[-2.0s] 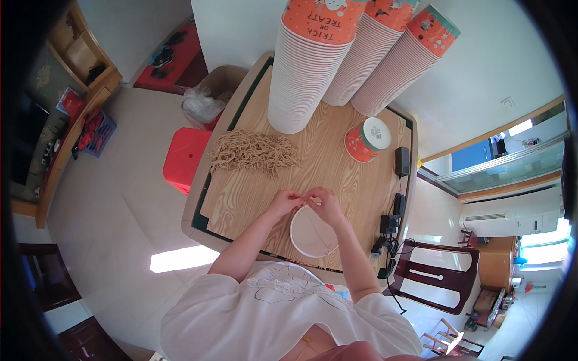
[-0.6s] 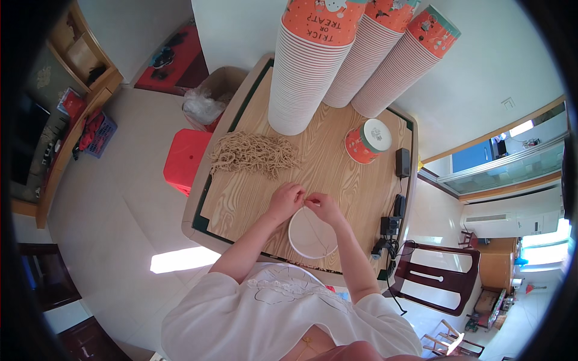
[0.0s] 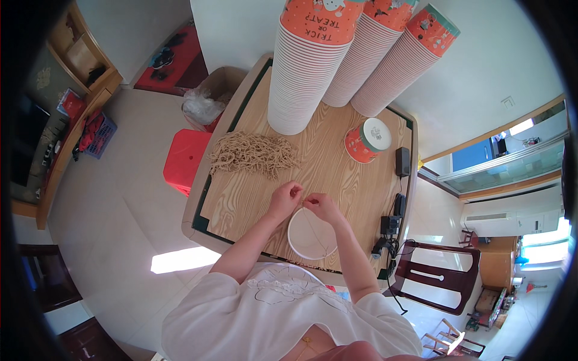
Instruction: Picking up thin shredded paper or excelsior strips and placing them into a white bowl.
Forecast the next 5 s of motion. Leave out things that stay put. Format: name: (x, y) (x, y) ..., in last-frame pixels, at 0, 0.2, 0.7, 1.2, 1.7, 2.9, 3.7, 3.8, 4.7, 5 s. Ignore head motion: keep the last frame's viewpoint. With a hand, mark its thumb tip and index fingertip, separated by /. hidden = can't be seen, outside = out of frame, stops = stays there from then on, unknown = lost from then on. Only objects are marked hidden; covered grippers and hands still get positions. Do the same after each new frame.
right hand: (306, 204)/(307, 202) (305, 204)/(306, 202) (309, 203)/(308, 201) (304, 209)/(305, 208) (307, 201)/(308, 202) (309, 202)/(308, 193) (311, 202)/(312, 200) (312, 201)/(313, 199) (318, 194)/(320, 190) (317, 197)/(319, 196)

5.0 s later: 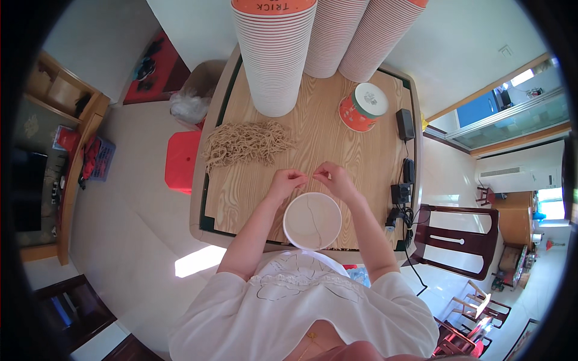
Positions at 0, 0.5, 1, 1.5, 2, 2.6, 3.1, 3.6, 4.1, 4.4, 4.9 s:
thin tan twine strand: (311, 214) (310, 214) (311, 215) (312, 215) (312, 217) (308, 195) (298, 221) (303, 228) stops
left hand: (305, 178)/(306, 177) (308, 179)/(309, 177) (313, 170)/(314, 170) (311, 171)/(312, 171) (306, 179)/(305, 174) (317, 201)/(313, 196) (308, 184)/(305, 176) (304, 200)/(301, 195) (303, 191)/(306, 191) (303, 192)/(309, 191) (305, 193)/(304, 192)
right hand: (316, 177)/(319, 175) (315, 172)/(320, 174) (326, 158)/(328, 164) (320, 171)/(320, 168) (316, 172)/(321, 175) (310, 180)/(315, 183) (308, 185)/(312, 185) (310, 188)/(314, 188) (310, 184)/(314, 185) stops

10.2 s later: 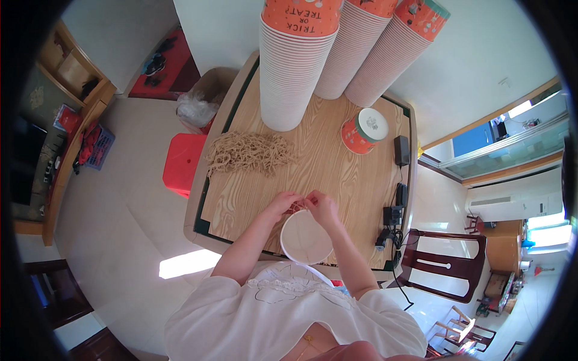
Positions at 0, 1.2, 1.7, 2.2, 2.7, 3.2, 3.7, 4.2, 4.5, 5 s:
left hand: (301, 196)/(303, 200) (299, 198)/(302, 199) (301, 200)/(302, 199) (292, 195)/(293, 196) (301, 202)/(302, 198) (298, 202)/(297, 202) (297, 202)/(297, 200) (296, 203)/(294, 196) (289, 206)/(289, 200) (300, 209)/(300, 208)

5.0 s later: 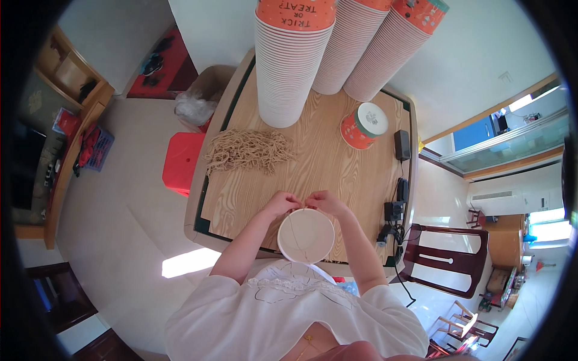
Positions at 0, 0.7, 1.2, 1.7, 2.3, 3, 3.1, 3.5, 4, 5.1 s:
orange Halloween paper bucket: (305, 236) (306, 236) (306, 237) (305, 237) (308, 238) (308, 239) (308, 239) (310, 240) (307, 241) (302, 189)
thin tan twine strand: (296, 237) (298, 237) (298, 238) (298, 238) (299, 239) (300, 240) (300, 240) (301, 241) (304, 247) (322, 205)
left hand: (300, 206)/(300, 205) (298, 206)/(298, 204) (296, 205)/(296, 204) (295, 205)/(295, 206) (297, 206)/(298, 206) (301, 203)/(301, 203) (301, 203)/(301, 203) (301, 208)/(301, 205) (292, 209)/(293, 199) (274, 188)/(273, 178)
right hand: (306, 201)/(306, 204) (302, 200)/(306, 203) (300, 205)/(304, 204) (300, 205)/(304, 204) (311, 205)/(312, 205) (305, 207)/(307, 209) (306, 208)/(307, 210) (314, 206)/(315, 207) (295, 230)/(295, 230) (334, 192)/(332, 185)

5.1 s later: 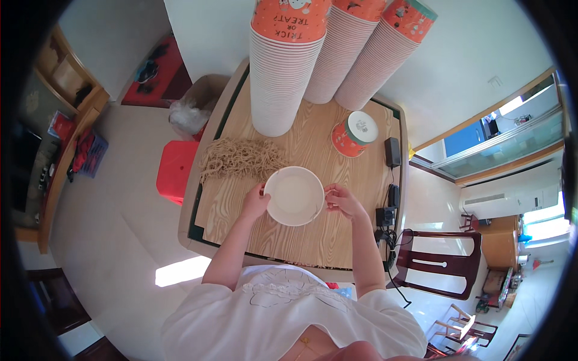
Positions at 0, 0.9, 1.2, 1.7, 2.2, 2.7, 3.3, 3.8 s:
orange Halloween paper bucket: (294, 196) (292, 181) (300, 186) (326, 162) (372, 128) (363, 129) (359, 130) (352, 133)
thin tan twine strand: (314, 212) (317, 192) hidden hidden hidden hidden hidden hidden
left hand: (268, 196)/(266, 186) (270, 187)/(268, 176) (277, 187)/(275, 176) (307, 172)/(310, 169) (355, 146)/(358, 147) (353, 151)/(355, 151) (348, 157)/(347, 155) (342, 157)/(340, 153)
right hand: (326, 199)/(324, 192) (327, 181)/(325, 171) (334, 174)/(329, 172) (346, 174)/(349, 172) (385, 144)/(386, 140) (373, 141)/(374, 140) (373, 143)/(374, 141) (366, 143)/(366, 141)

